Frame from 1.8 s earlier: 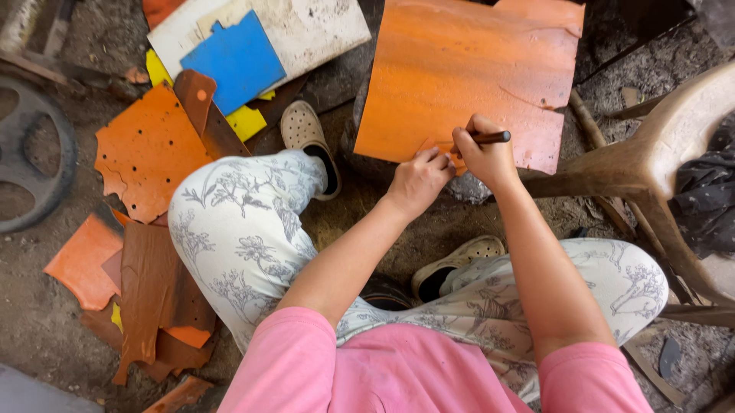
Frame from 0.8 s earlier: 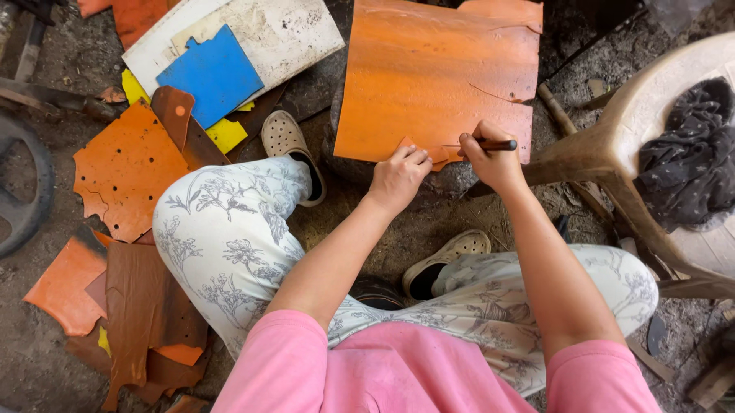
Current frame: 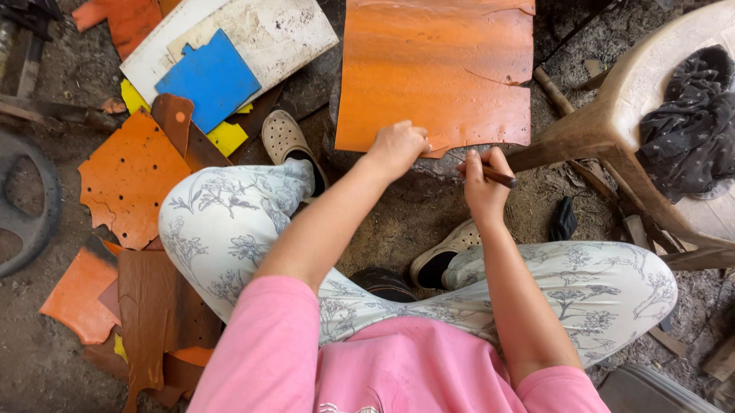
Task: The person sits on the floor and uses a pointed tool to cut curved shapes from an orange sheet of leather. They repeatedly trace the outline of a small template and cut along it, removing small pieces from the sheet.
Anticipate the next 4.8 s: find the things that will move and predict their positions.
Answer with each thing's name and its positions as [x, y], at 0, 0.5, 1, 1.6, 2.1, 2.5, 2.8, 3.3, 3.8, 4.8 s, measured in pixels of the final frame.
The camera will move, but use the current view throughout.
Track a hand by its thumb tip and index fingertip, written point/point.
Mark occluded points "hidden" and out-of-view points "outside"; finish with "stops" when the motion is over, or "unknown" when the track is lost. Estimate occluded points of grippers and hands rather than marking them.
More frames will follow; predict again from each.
awl with dark wooden handle: [488, 173] [458, 179] [456, 180] [490, 151] [486, 120] [438, 118] [438, 118] [449, 104] [449, 103] [481, 118]
small curved orange template: [433, 149] [430, 153] [427, 157] [429, 156] [419, 142] [422, 142] [422, 146] [430, 139] [429, 138] [423, 142]
left hand: [423, 148]/[426, 151] [421, 155]/[417, 157] [422, 159]/[414, 159] [424, 158]/[414, 162] [438, 171]/[435, 154] [448, 170]/[445, 153] [448, 173]/[447, 162] [442, 170]/[442, 159] [442, 168]/[441, 159] [428, 168]/[430, 164]
right hand: [466, 152]/[469, 166] [438, 160]/[445, 175] [433, 161]/[441, 175] [466, 141]/[476, 155] [458, 114]/[471, 119] [413, 116]/[429, 125] [416, 118]/[433, 124] [425, 102]/[441, 112] [426, 101]/[442, 110] [460, 110]/[476, 120]

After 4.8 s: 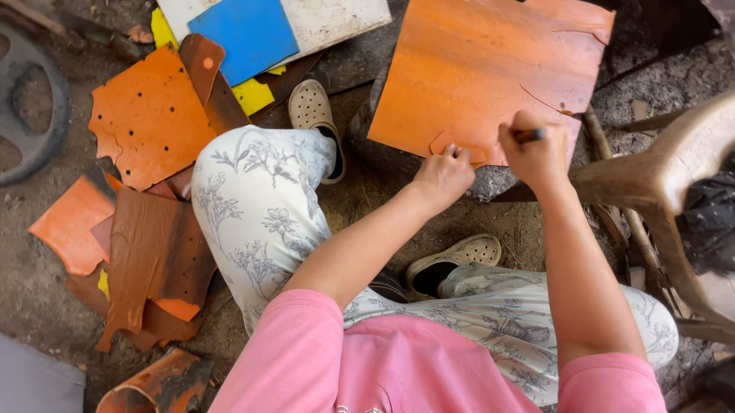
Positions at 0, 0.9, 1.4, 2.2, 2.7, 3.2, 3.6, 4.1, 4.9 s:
awl with dark wooden handle: [523, 137] [461, 191] [470, 191] [456, 161] [509, 163] [526, 141] [471, 117] [497, 119] [471, 135]
small curved orange template: [455, 146] [464, 160] [461, 163] [441, 144] [486, 151] [490, 128] [433, 112] [425, 114] [441, 125]
left hand: [453, 173]/[456, 169] [446, 152]/[454, 155] [449, 158]/[453, 154] [377, 108]/[365, 99] [400, 145]/[384, 140] [379, 134]/[371, 130] [397, 122]/[393, 107] [406, 120]/[415, 106] [427, 107]/[418, 109]
right hand: [503, 123]/[518, 137] [454, 167]/[451, 175] [461, 170]/[462, 181] [450, 160]/[457, 153] [502, 146]/[509, 150] [505, 123]/[514, 128] [450, 105]/[462, 105] [470, 107]/[486, 108] [446, 121]/[463, 122]

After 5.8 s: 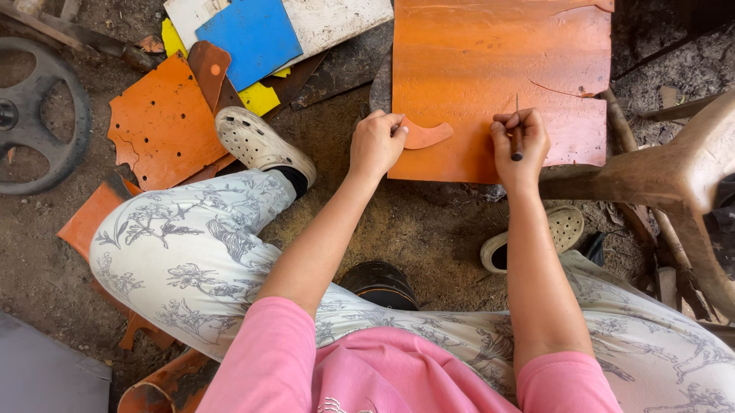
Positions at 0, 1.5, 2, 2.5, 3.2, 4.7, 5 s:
awl with dark wooden handle: [517, 133] [470, 139] [483, 133] [469, 141] [531, 125] [468, 114] [457, 119]
left hand: [403, 129]/[401, 116] [388, 120]/[388, 111] [388, 131]/[388, 121] [397, 133]/[392, 131] [422, 140]/[420, 125] [447, 189]/[437, 140] [437, 180]/[437, 143]
right hand: [498, 122]/[509, 123] [449, 129]/[465, 129] [461, 129]/[477, 122] [448, 137]/[462, 130] [531, 100]/[514, 103] [452, 87]/[452, 109] [443, 95]/[447, 116]

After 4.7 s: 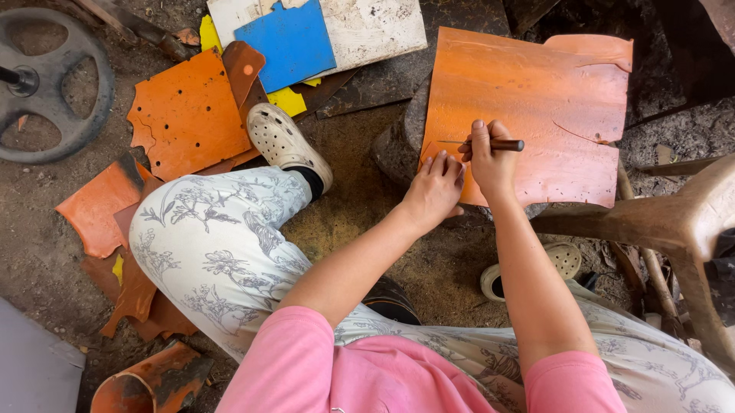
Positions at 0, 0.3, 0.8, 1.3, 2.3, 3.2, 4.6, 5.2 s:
awl with dark wooden handle: [488, 145] [478, 147] [473, 133] [488, 133] [503, 142] [510, 177] [459, 207] [541, 200]
small curved orange template: [436, 154] [434, 154] [437, 158] [445, 159] [441, 156] [447, 151] [448, 175] [449, 171]
left hand: [458, 212]/[455, 165] [449, 202]/[454, 168] [447, 180]/[455, 163] [443, 179]/[453, 164] [442, 174]/[453, 161] [452, 181]/[448, 157] [444, 175]/[437, 171] [430, 180]/[445, 179]
right hand: [477, 118]/[474, 138] [467, 124]/[468, 144] [456, 120]/[468, 135] [472, 123]/[483, 136] [486, 127]/[494, 145] [500, 152]/[502, 173] [446, 180]/[449, 198] [517, 175]/[514, 181]

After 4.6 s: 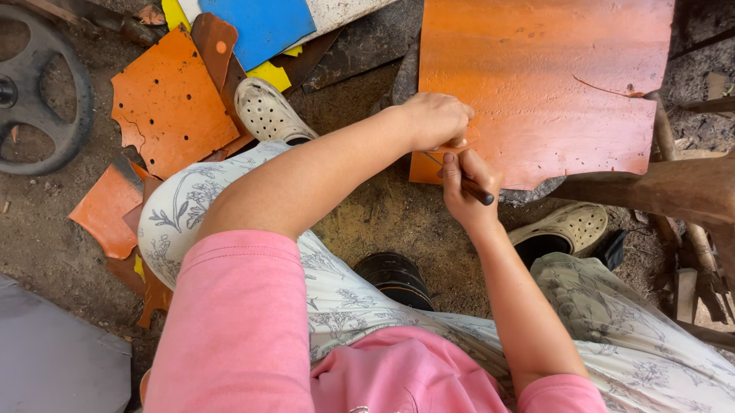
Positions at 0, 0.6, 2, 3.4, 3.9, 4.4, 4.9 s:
awl with dark wooden handle: [465, 182] [561, 164] [491, 167] [492, 153] [468, 185] [529, 202] [498, 155]
small curved orange template: [452, 143] [454, 138] [439, 155] [450, 141] [460, 131] [457, 136] [455, 141]
left hand: [447, 143]/[439, 140] [433, 150]/[449, 147] [420, 166]/[417, 138] [446, 149]/[434, 138] [443, 140]/[453, 129] [444, 140]/[455, 134] [443, 150]/[444, 135]
right hand: [448, 153]/[454, 173] [532, 138]/[528, 145] [468, 159]/[481, 161] [477, 148]/[485, 149] [451, 157]/[440, 179] [503, 162]/[491, 185] [477, 148]/[491, 149]

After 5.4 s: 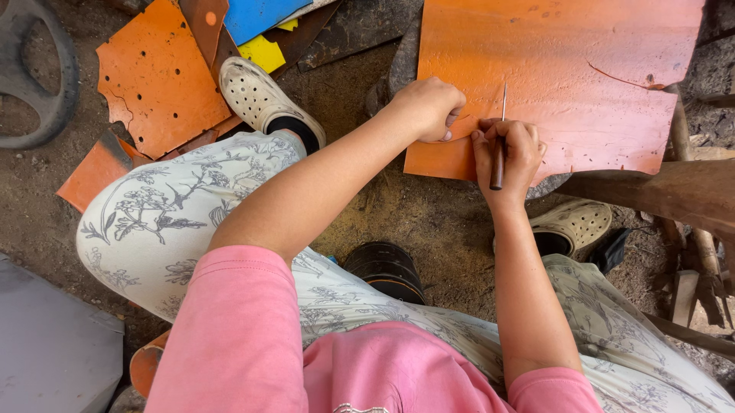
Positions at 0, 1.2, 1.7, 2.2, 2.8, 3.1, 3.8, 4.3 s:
awl with dark wooden handle: [500, 145] [484, 184] [450, 168] [454, 177] [446, 183] [440, 182] [476, 174] [545, 145]
small curved orange template: [457, 130] [462, 125] [472, 123] [469, 126] [467, 130] [466, 128] [461, 131] [456, 133]
left hand: [446, 141]/[443, 124] [449, 135]/[457, 117] [450, 126]/[460, 116] [447, 134]/[456, 122] [449, 140]/[457, 123] [449, 141]/[454, 126] [449, 141]/[453, 126] [442, 143]/[442, 129]
right hand: [476, 133]/[490, 138] [480, 153]/[463, 175] [439, 137]/[427, 153] [440, 142]/[428, 154] [431, 148]/[424, 164] [430, 148]/[423, 163] [456, 145]/[449, 167] [523, 117]/[514, 146]

